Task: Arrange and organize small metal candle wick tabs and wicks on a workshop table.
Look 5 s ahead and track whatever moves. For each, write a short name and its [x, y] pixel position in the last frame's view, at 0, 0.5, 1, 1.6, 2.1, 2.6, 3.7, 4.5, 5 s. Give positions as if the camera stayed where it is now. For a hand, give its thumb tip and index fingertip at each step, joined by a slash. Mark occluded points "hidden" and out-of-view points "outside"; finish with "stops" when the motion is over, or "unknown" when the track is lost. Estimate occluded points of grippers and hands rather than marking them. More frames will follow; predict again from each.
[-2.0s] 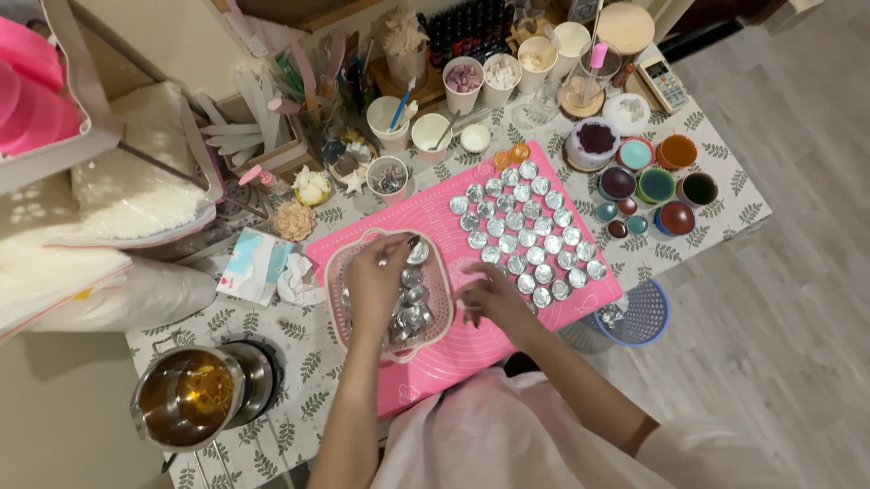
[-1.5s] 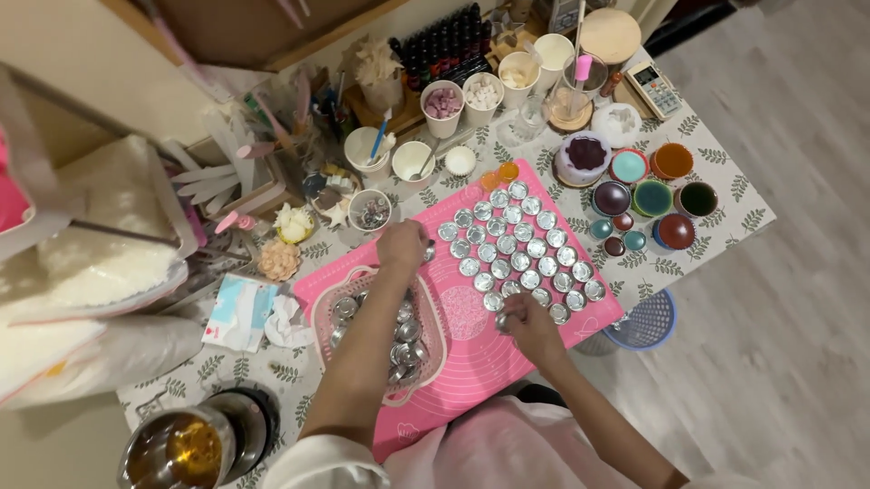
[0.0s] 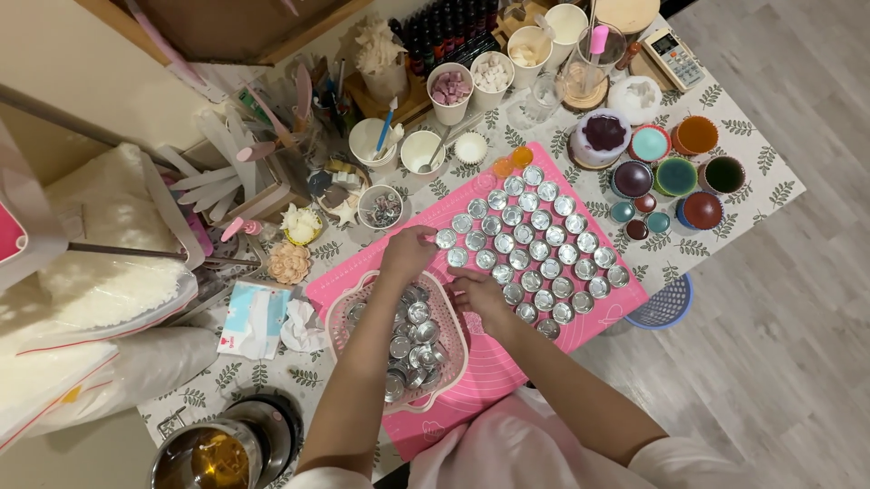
small silver metal cup: hidden hidden [458, 322] [448, 332] [471, 305] [463, 285] [465, 274] stops
left hand: [432, 247]/[432, 232] [414, 236]/[421, 243] [425, 301]/[447, 299] [443, 327]/[444, 308] [428, 329]/[431, 315] [407, 331]/[415, 321] [415, 331]/[414, 320] [415, 346]/[410, 331] [407, 348]/[402, 335]
right hand: [458, 283]/[448, 272] [452, 288]/[446, 280] [463, 318]/[455, 317] [456, 324]/[449, 300] [481, 298]/[478, 301] [477, 296]/[470, 295] [484, 306]/[479, 309] [482, 302]/[474, 300] [465, 305]/[458, 291]

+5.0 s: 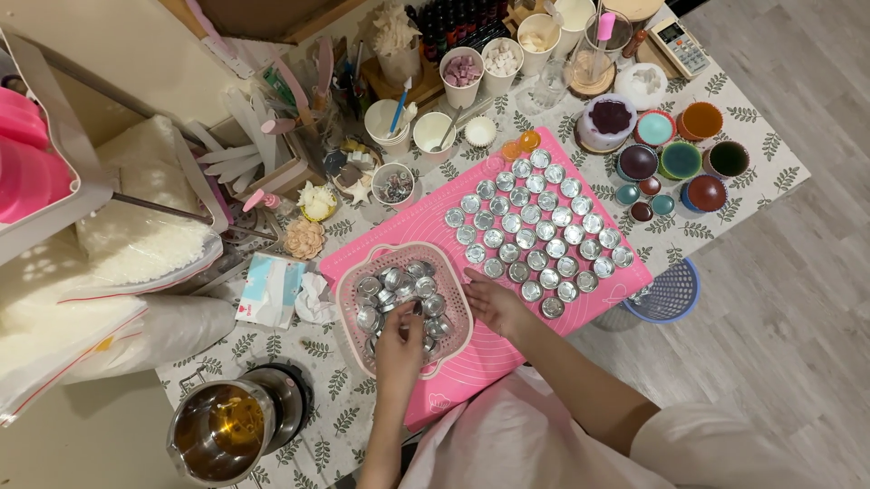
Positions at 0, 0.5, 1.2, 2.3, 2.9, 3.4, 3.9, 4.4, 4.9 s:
small silver metal cup: hidden hidden [466, 316] [503, 292] [506, 283] stops
small silver metal cup: hidden hidden hidden hidden [481, 312] [518, 319] [513, 299] stops
left hand: [418, 317]/[413, 306] [437, 309]/[427, 297] [471, 333]/[466, 323] [438, 322]/[432, 307] [472, 321]/[469, 309] [453, 313]/[441, 287] [446, 330]/[435, 301] [444, 330]/[434, 301] [453, 325]/[439, 284]
right hand: [475, 283]/[468, 271] [477, 287]/[468, 277] [473, 310]/[458, 307] [506, 303]/[496, 301] [505, 306]/[486, 312] [519, 326]/[513, 335] [520, 306]/[507, 321] [492, 317]/[484, 323] [460, 315]/[454, 315]

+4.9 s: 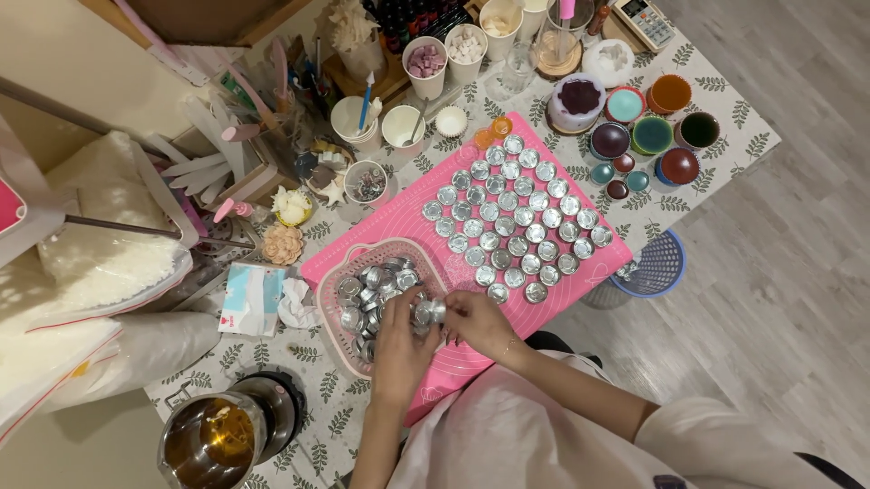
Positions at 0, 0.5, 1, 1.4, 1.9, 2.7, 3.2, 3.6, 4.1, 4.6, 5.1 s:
small silver metal cup: [431, 311] [451, 308] [519, 317] [516, 309] stops
small silver metal cup: hidden hidden hidden hidden hidden [415, 312] [414, 309] [419, 304] [445, 305] [447, 295] [434, 249]
left hand: [435, 325]/[417, 285] [452, 327]/[451, 294] [432, 321]/[420, 294] [428, 319]/[417, 292] [430, 318]/[417, 294] [421, 321]/[409, 298] [419, 318]/[409, 297] [419, 316]/[408, 294] [449, 322]/[431, 283] [445, 327]/[424, 283] [406, 327]/[387, 296]
right hand: [443, 314]/[439, 313] [460, 307]/[453, 304] [530, 320]/[530, 332] [533, 316]/[537, 323] [541, 315]/[545, 308] [485, 332]/[469, 302] [489, 326]/[474, 300] [471, 313]/[455, 289] [473, 293]/[466, 277] [457, 287]/[451, 289] [445, 238]/[444, 238]

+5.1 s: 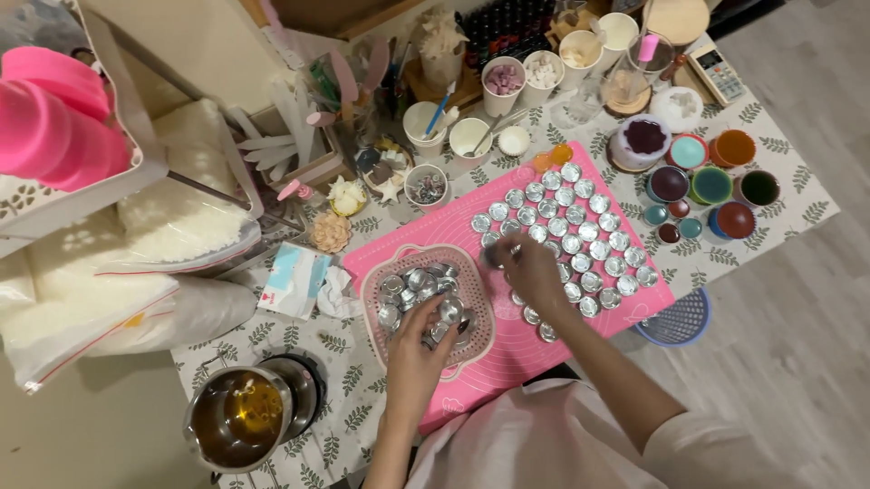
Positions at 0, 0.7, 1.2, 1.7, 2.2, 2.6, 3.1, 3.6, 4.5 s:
pink plastic basket: [427, 314] [427, 314] [427, 314] [427, 314] [411, 316] [395, 327] stops
small silver metal cup: [489, 257] [459, 229] stops
small silver metal cup: hidden hidden [501, 269] [463, 252] stops
small silver metal cup: hidden hidden hidden hidden hidden [426, 309] [464, 299] [478, 268] [482, 268]
left hand: [455, 327]/[441, 294] [439, 328]/[424, 294] [465, 320]/[444, 278] [425, 333]/[408, 303] [446, 301]/[434, 281] [439, 323]/[417, 293] [463, 329]/[429, 290] [439, 331]/[419, 299] [420, 318]/[409, 302]
right hand: [498, 248]/[496, 248] [491, 238]/[490, 235] [504, 266]/[505, 268] [472, 244]/[472, 231] [469, 313]/[463, 286] [457, 304]/[454, 279] [469, 295]/[469, 295] [482, 269]/[490, 268] [459, 322]/[455, 305]

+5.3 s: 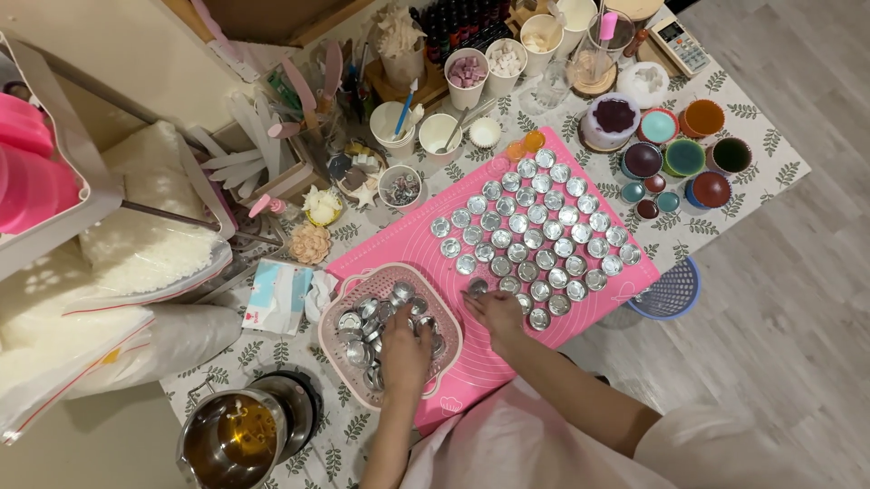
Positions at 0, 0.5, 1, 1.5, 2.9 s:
left hand: [424, 325]/[409, 305] [431, 314]/[415, 297] [432, 334]/[427, 322] [426, 325]/[417, 317] [441, 341]/[435, 312]
right hand: [481, 295]/[486, 295] [485, 301]/[484, 297] [486, 313]/[481, 305] [478, 317]/[475, 308] [500, 311]/[499, 310]

